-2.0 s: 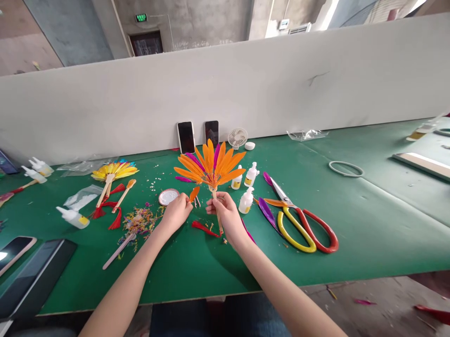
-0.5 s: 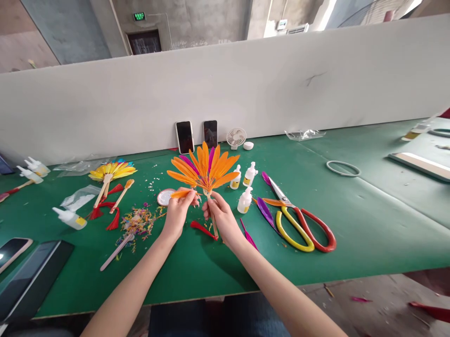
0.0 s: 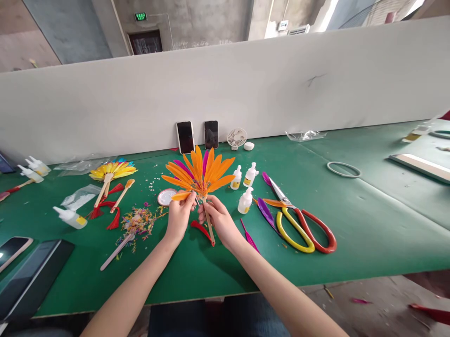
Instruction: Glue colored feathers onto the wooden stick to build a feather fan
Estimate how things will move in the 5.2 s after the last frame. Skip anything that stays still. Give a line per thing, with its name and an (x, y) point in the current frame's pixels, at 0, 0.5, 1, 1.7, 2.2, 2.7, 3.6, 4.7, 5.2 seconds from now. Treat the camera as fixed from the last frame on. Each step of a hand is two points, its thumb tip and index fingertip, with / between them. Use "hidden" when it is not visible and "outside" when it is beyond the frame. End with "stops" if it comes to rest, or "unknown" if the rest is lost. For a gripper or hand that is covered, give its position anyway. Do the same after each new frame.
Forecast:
right hand: (202, 202)/(201, 202) (203, 201)/(203, 202) (205, 204)/(204, 206) (207, 197)/(207, 210) stops

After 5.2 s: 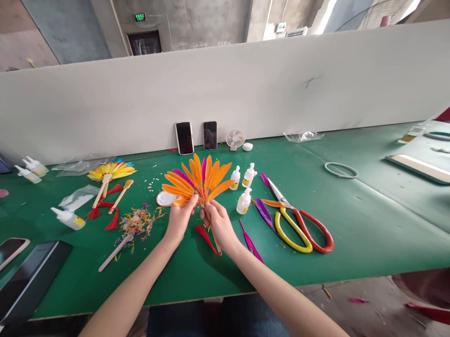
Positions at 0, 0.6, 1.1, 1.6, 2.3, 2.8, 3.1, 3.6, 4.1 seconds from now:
orange and magenta feather fan: (200, 185) (202, 185) (203, 183) (193, 179) (194, 180) (195, 181) (196, 181) (188, 178) (189, 179)
left hand: (199, 195)/(192, 203) (205, 199)/(198, 201) (208, 199)/(199, 202) (205, 198)/(208, 196) (204, 197)/(206, 197) (203, 197)/(206, 198) (202, 198)/(203, 200) (197, 195)/(195, 199) (197, 194)/(194, 201)
right hand: (206, 201)/(205, 213) (205, 199)/(205, 212) (207, 197)/(207, 211) (201, 201)/(207, 201) (210, 184)/(212, 191) (206, 188)/(206, 190) (205, 188)/(207, 192) (200, 193)/(201, 197) (197, 197)/(199, 197)

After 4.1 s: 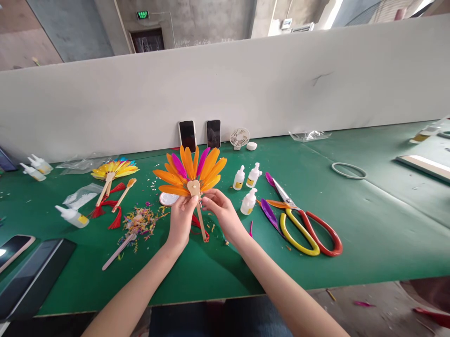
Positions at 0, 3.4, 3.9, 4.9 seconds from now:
orange and magenta feather fan: (193, 178) (211, 174) (204, 178) (203, 179)
left hand: (201, 194)/(198, 201) (176, 191)/(179, 190) (195, 191)/(191, 194) (203, 193)/(199, 193)
right hand: (201, 197)/(203, 197) (214, 189)/(211, 197) (207, 194)/(207, 204) (208, 196)/(206, 201)

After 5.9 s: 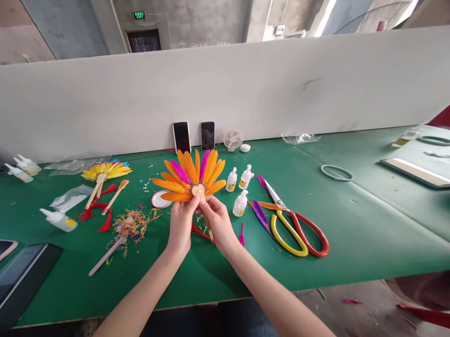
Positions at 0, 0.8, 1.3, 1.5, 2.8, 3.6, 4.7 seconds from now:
orange and magenta feather fan: (195, 181) (196, 178) (198, 178) (200, 178) (200, 178) (190, 173) (193, 167)
left hand: (201, 193)/(199, 190) (201, 189)/(199, 184) (205, 194)/(202, 194) (206, 194)/(203, 196) (203, 195)/(203, 198) (197, 190)/(195, 192) (199, 190)/(201, 189)
right hand: (199, 198)/(198, 205) (201, 196)/(202, 199) (204, 194)/(206, 200) (205, 194)/(205, 198) (205, 195)/(205, 197) (197, 200)/(199, 201) (197, 200)/(197, 201)

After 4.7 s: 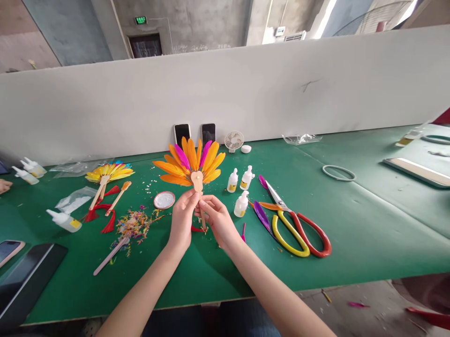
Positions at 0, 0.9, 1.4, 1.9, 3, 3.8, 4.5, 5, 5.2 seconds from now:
orange and magenta feather fan: (195, 168) (139, 161) (164, 173) (171, 175) (173, 184) (172, 185) (157, 188) (155, 186) (150, 184)
slender magenta feather: hidden (177, 184) hidden hidden (203, 162) (187, 159) (156, 209) (182, 202) (189, 211)
left hand: (200, 191)/(203, 190) (154, 187)/(154, 190) (172, 197)/(170, 204) (172, 199)/(171, 199) (178, 199)/(178, 201) (175, 200)/(168, 205) (179, 200)/(171, 211) (174, 199)/(169, 210) (170, 198)/(167, 208)
right hand: (199, 200)/(198, 202) (187, 213)/(181, 215) (191, 188)/(186, 187) unknown

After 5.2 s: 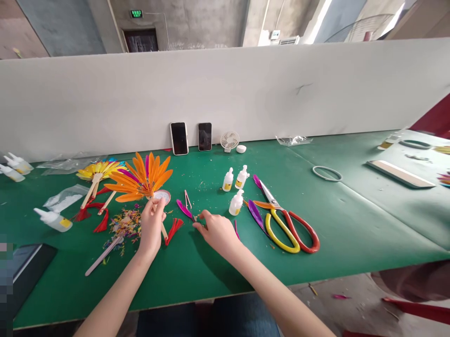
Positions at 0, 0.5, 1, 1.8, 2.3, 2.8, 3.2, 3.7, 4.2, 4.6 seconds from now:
orange and magenta feather fan: (146, 183) (149, 183) (152, 183) (157, 183) (159, 184) (160, 184) (160, 184) (165, 179) (165, 181) (156, 183)
long magenta feather: (237, 231) (240, 248) (213, 216) (205, 221) stops
short magenta feather: (257, 181) (257, 181) (257, 181) (252, 180) (250, 184) (254, 173) (258, 163) (223, 182) (197, 195) (184, 189)
left hand: (166, 196)/(163, 207) (169, 196)/(166, 207) (171, 197)/(167, 207) (174, 199)/(172, 210) (174, 201)/(173, 211) (175, 201)/(174, 212) (175, 201)/(175, 211) (194, 210)/(192, 212) (192, 209)/(190, 217) (181, 204)/(183, 210)
right hand: (198, 222)/(199, 223) (244, 226)/(234, 227) (222, 223)/(221, 228) (254, 181)/(252, 183) (259, 168)/(253, 168) (250, 184)/(243, 186) (255, 167)/(255, 172) (217, 186)/(222, 193) (183, 203)/(194, 211) (202, 187)/(198, 198)

